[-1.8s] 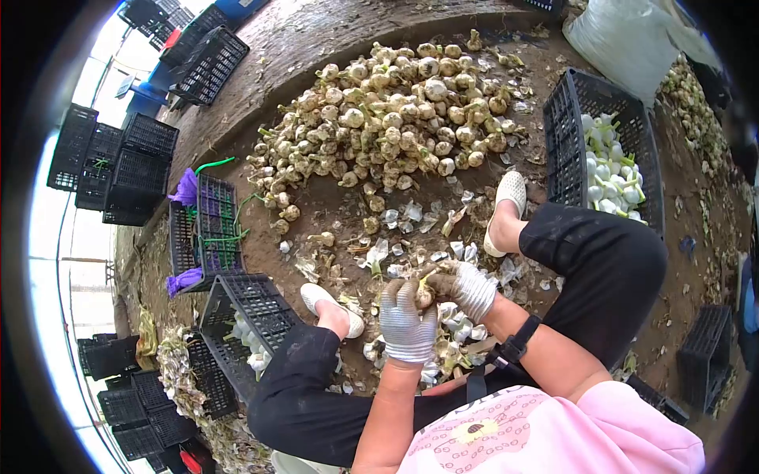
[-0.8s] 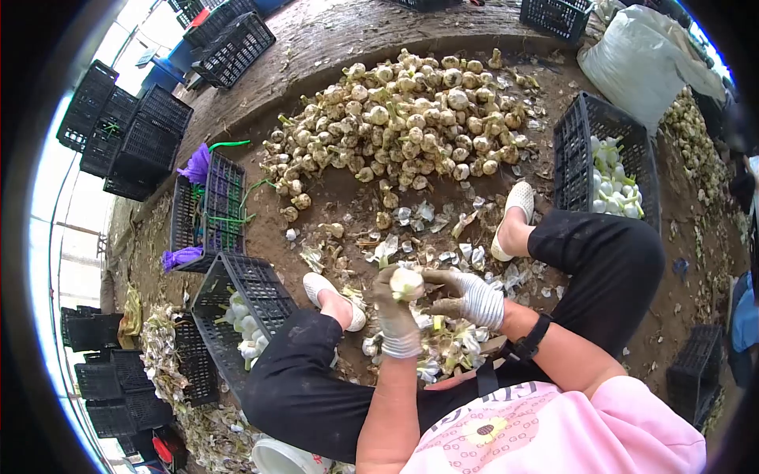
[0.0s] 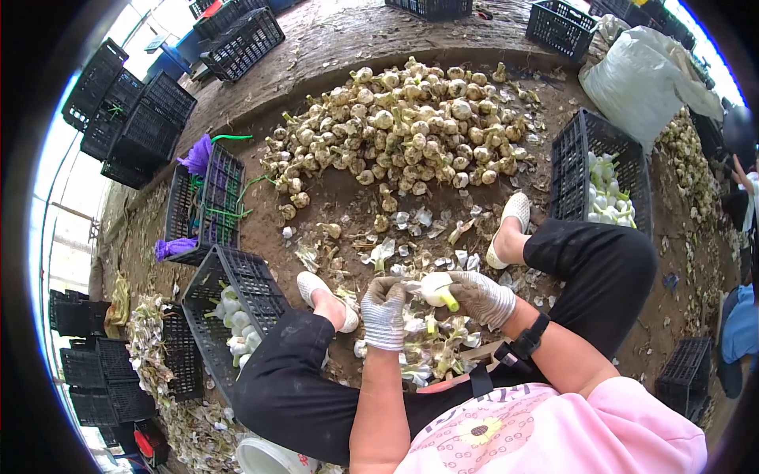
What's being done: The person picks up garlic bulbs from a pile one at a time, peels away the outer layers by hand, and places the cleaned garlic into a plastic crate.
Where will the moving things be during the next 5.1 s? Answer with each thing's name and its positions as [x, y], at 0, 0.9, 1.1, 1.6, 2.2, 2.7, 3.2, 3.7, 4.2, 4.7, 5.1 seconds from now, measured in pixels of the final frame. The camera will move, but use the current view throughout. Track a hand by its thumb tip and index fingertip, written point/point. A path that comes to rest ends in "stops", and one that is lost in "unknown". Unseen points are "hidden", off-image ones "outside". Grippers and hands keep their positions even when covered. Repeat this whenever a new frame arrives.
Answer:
garlic bulb with green stem: [436, 288] [407, 280] [422, 283] [435, 275] [436, 270] [445, 259] [437, 275] [456, 263] [640, 180] hidden hidden
left hand: [398, 281]/[396, 281] [425, 284]/[404, 263] [421, 279]/[408, 263] [434, 290]/[413, 272] [419, 279]/[418, 275] [450, 282]/[408, 255] [421, 265]/[433, 259] [452, 267]/[442, 266] [436, 242]/[426, 235] [418, 154]/[405, 146] [440, 244]/[435, 224]
right hand: [449, 289]/[428, 280] [443, 287]/[431, 268] [443, 288]/[435, 271] [456, 271]/[446, 265] [450, 280]/[450, 269] [466, 259]/[459, 257] [460, 274]/[453, 270] [477, 265]/[473, 261] [551, 227]/[532, 219] [477, 237]/[467, 242] [476, 240]/[468, 240]

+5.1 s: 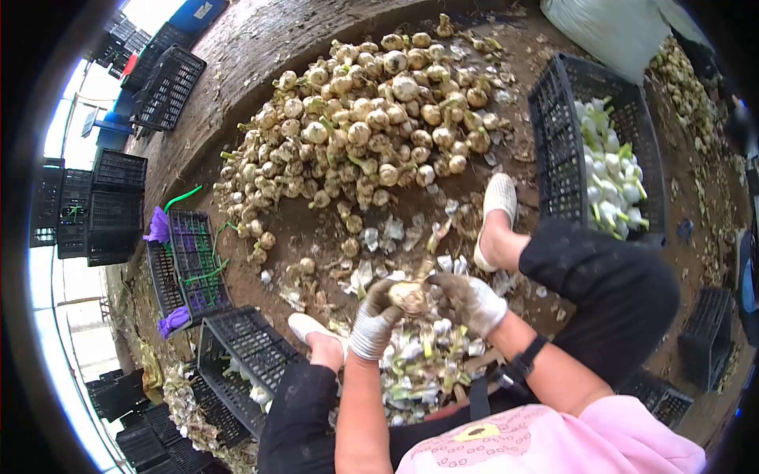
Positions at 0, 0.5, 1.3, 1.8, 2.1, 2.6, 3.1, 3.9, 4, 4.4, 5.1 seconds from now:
large garlic bulb: [408, 297] [415, 358] [403, 365] [390, 377] [402, 367] [394, 380] [409, 362] [411, 368] [400, 381] [405, 373] [404, 392]
left hand: [398, 309]/[390, 275] [437, 367]/[399, 346] [410, 362]/[386, 342] [376, 430]/[355, 357] [388, 379]/[380, 376] [365, 371]/[363, 367] [370, 371]/[341, 353] [361, 405]/[350, 376] [400, 407]/[374, 390] [377, 384]/[373, 380] [383, 401]/[377, 365]
right hand: [445, 281]/[436, 280] [416, 341]/[417, 336] [413, 361]/[405, 357] [402, 386]/[389, 352] [403, 383]/[397, 347] [405, 396]/[385, 358] [421, 376]/[402, 364] [429, 368]/[403, 368] [429, 378]/[402, 382] [433, 366]/[407, 368] [427, 387]/[405, 396]

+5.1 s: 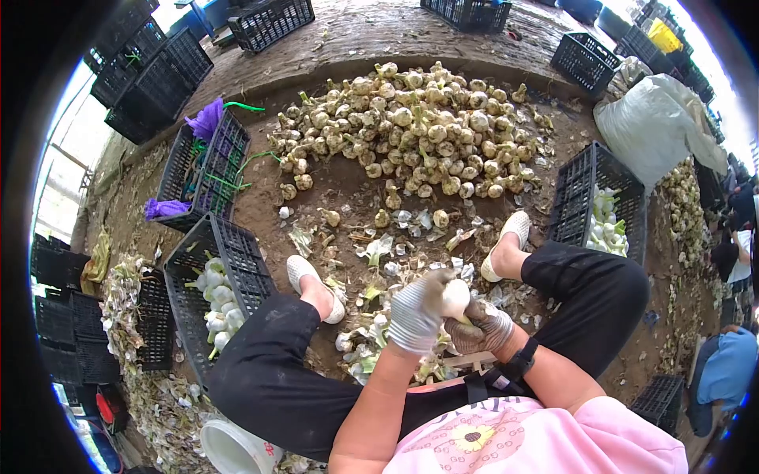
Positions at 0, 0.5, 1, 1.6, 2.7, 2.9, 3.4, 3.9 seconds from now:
large garlic bulb: [455, 297] [443, 304] [207, 281] hidden hidden hidden hidden hidden
garlic bulb with green stem: [440, 218] [440, 218] [440, 218] [448, 217] [443, 287] [442, 284] [422, 279] [447, 279]
left hand: [448, 289]/[439, 267] [427, 287]/[414, 272] [297, 264]/[308, 253] [452, 224]/[440, 208] [433, 278]/[443, 267] [444, 287]/[429, 264] [417, 280]/[407, 262] [424, 280]/[423, 282]
right hand: [477, 298]/[445, 313] [464, 306]/[442, 317] [452, 274]/[434, 274] [479, 244]/[470, 245] [462, 279]/[453, 274] [456, 282]/[451, 277] [441, 307]/[436, 280] [450, 287]/[443, 266]

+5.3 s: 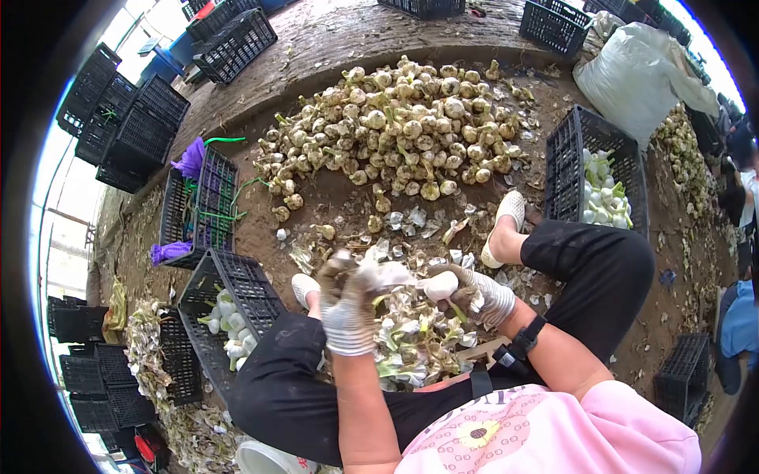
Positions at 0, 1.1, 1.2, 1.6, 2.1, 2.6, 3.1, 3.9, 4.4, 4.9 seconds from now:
small sprouted garlic bulb: [327, 232] [327, 232] [327, 232] [356, 220] [441, 268] [450, 287] [438, 288] [423, 307] [504, 277] [524, 242]
left hand: [361, 274]/[353, 266] [365, 260]/[355, 262] [343, 250]/[327, 254] [359, 223]/[355, 214] [450, 280]/[433, 251] [462, 297]/[445, 268] [443, 305]/[434, 274] [401, 295]/[413, 289] [513, 289]/[501, 259] [525, 253]/[519, 224]
right hand: [455, 295]/[430, 271] [450, 261]/[437, 268] [446, 260]/[437, 267] [443, 255]/[438, 257] [455, 258]/[451, 257] [458, 269]/[454, 265] [446, 276]/[439, 274] [441, 310]/[432, 296] [513, 279]/[511, 258] [536, 276]/[525, 267]

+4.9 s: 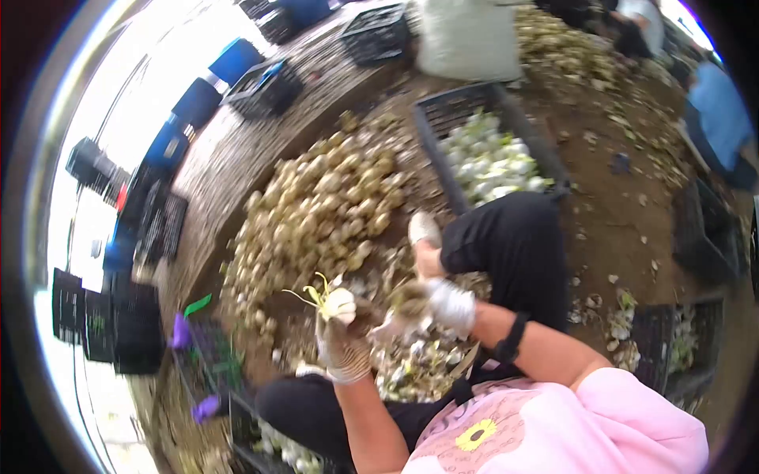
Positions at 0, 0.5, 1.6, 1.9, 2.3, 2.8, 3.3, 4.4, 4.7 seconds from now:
small sprouted garlic bulb: [339, 305] [653, 265] hidden hidden hidden hidden hidden hidden hidden
garlic bulb with long stem: hidden hidden [294, 215] [307, 234] [351, 336] [352, 353] [354, 348] [348, 365] [340, 367]
left hand: [332, 317]/[336, 292] [624, 302]/[594, 224] [311, 221]/[298, 216] [304, 236]/[300, 231] [363, 341]/[342, 325] [365, 357]/[336, 344] [350, 355]/[334, 347] [334, 370]/[332, 370] [333, 379]/[326, 377]
right hand: [401, 305]/[395, 301] [445, 288]/[432, 282] [376, 287]/[375, 295] [379, 283]/[375, 288] [360, 316]/[357, 314] [353, 337]/[352, 335] [357, 351]/[352, 350] [349, 370]/[344, 359] [341, 375]/[337, 357]

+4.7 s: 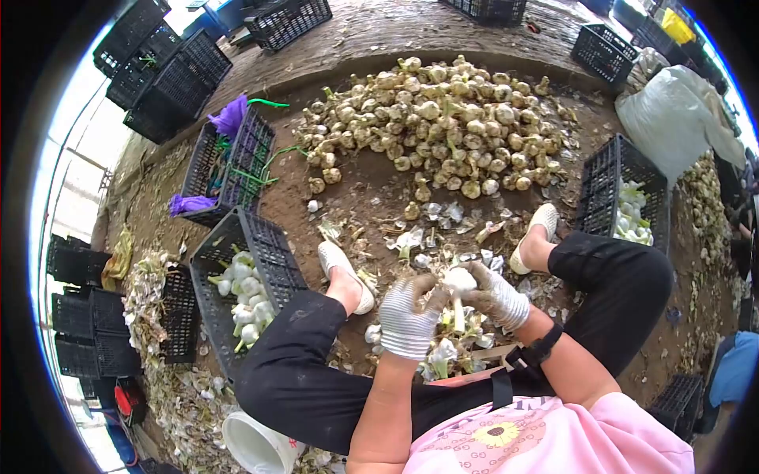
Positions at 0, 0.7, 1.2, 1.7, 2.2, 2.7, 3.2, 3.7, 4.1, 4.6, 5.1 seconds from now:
garlic bulb with long stem: [458, 283] [459, 282] [459, 282] [472, 268] [249, 269] hidden hidden hidden hidden hidden hidden
small brownish garlic bulb: [412, 211] [412, 211] [412, 211] [412, 211] [412, 211] [412, 211] [412, 211] [412, 211] [428, 211] [475, 261] [486, 273]
heap of garlic peels: [447, 346] [447, 346] [447, 346] [447, 346] [447, 346] [462, 305] [431, 343] [398, 368] [418, 365] [418, 365] hidden
left hand: [439, 290]/[432, 282] [443, 286]/[439, 283] [408, 271]/[410, 270] [473, 297]/[460, 259] [372, 256]/[371, 255] [486, 290]/[478, 269] [460, 328]/[455, 319] [396, 348]/[393, 341] [427, 217]/[422, 201] [482, 276]/[475, 244] [490, 285]/[492, 255]
right hand: [457, 293]/[454, 270] [457, 299]/[454, 270] [468, 297]/[453, 280] [483, 286]/[467, 278] [507, 251]/[493, 246] [547, 222]/[534, 218] [532, 226]/[517, 226] [508, 236]/[492, 240] [504, 233]/[493, 237] [496, 250]/[489, 249] [499, 259]/[486, 256]

